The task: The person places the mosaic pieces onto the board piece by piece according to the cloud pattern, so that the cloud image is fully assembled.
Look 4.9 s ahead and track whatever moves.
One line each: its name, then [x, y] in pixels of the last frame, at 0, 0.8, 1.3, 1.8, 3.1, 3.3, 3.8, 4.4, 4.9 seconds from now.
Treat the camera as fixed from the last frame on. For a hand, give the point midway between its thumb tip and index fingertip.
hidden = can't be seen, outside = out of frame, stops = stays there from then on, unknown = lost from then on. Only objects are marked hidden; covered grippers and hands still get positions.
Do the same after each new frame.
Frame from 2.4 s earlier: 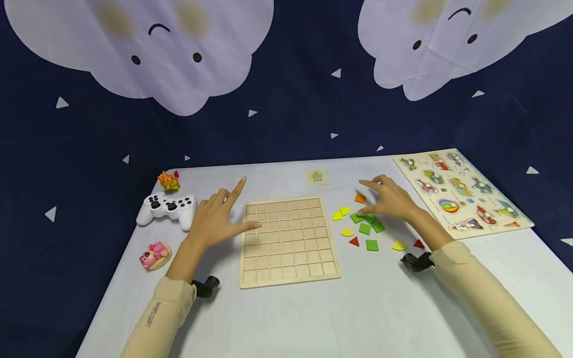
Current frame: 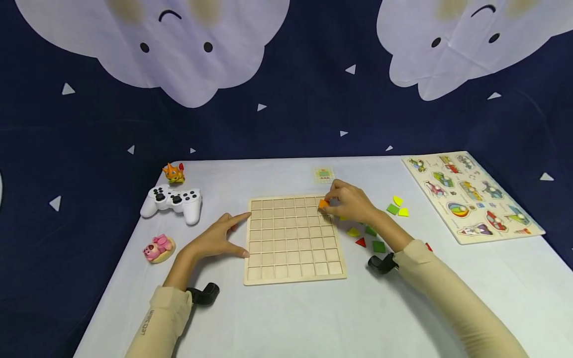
orange square mosaic piece: [323, 204] [293, 210] stops
yellow quarter-circle mosaic piece: hidden hidden hidden hidden [342, 214] [340, 214] [339, 209] [310, 210] [292, 212]
right hand: [325, 207] [295, 213] [291, 215] [301, 206] [346, 217] [344, 217] [343, 212] [314, 211] [295, 214]

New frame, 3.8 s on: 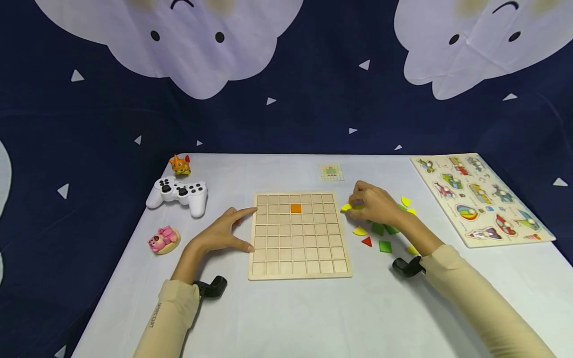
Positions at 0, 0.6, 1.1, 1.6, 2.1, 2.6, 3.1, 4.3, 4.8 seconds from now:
yellow quarter-circle mosaic piece: [346, 208] [317, 207] [299, 209] [287, 210] stops
right hand: [350, 211] [321, 209] [301, 211] [290, 212] [287, 212] [286, 211] [316, 203] [362, 231] [362, 233]

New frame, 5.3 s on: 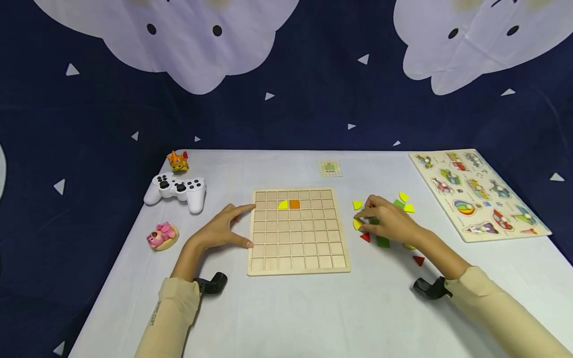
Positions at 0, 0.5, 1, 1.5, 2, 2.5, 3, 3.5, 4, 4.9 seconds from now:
yellow quarter-circle mosaic piece: [357, 224] [354, 222] [329, 214] [299, 213] [279, 213] [272, 215] stops
right hand: [359, 225] [358, 225] [335, 217] [304, 215] [284, 216] [276, 217] [276, 218] [277, 218] [298, 208] [407, 192]

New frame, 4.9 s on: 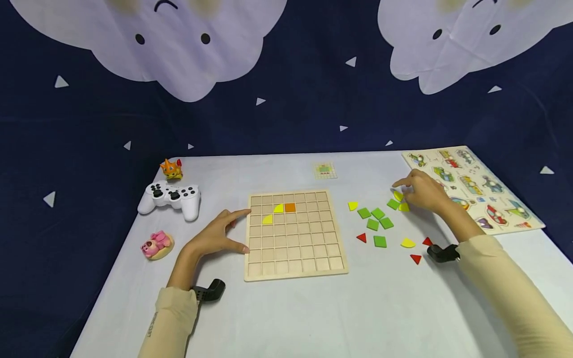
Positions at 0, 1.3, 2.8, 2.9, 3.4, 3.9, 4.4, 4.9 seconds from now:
yellow quarter-circle mosaic piece: [397, 196] [398, 196] [399, 196] [399, 196] [398, 197] [397, 196] [393, 194] [368, 195]
right hand: [401, 191] [402, 198] [404, 200] [403, 200] [403, 199] [402, 199] [399, 198] [373, 199]

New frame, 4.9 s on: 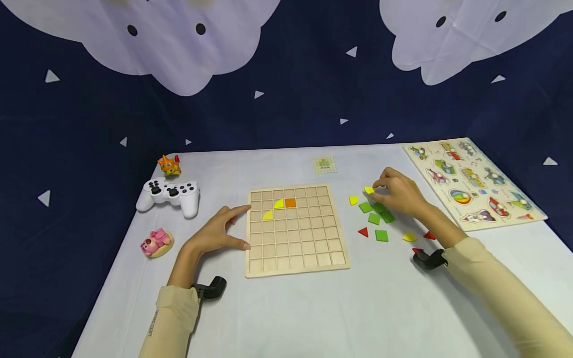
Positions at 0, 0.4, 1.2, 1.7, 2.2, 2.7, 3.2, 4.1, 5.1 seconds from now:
yellow quarter-circle mosaic piece: [369, 190] [339, 196] [295, 212] [275, 221] [270, 222] stops
right hand: [374, 193] [344, 198] [300, 215] [279, 223] [274, 228] [272, 229] [275, 225] [389, 195] [413, 206]

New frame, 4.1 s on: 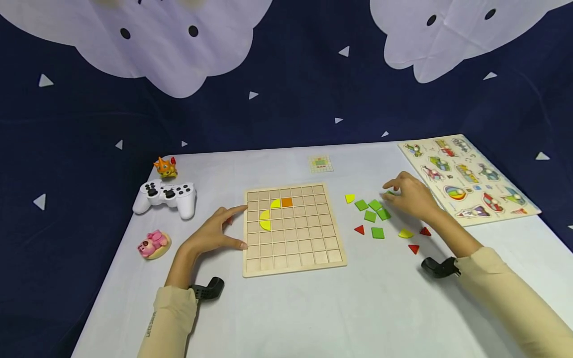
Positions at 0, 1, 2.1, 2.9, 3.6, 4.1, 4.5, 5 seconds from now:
yellow quarter-circle mosaic piece: hidden [404, 199] [380, 191] [335, 195] [311, 198] [299, 198] stops
right hand: [385, 192] [408, 203] [383, 194] [338, 198] [314, 201] [302, 202] stops

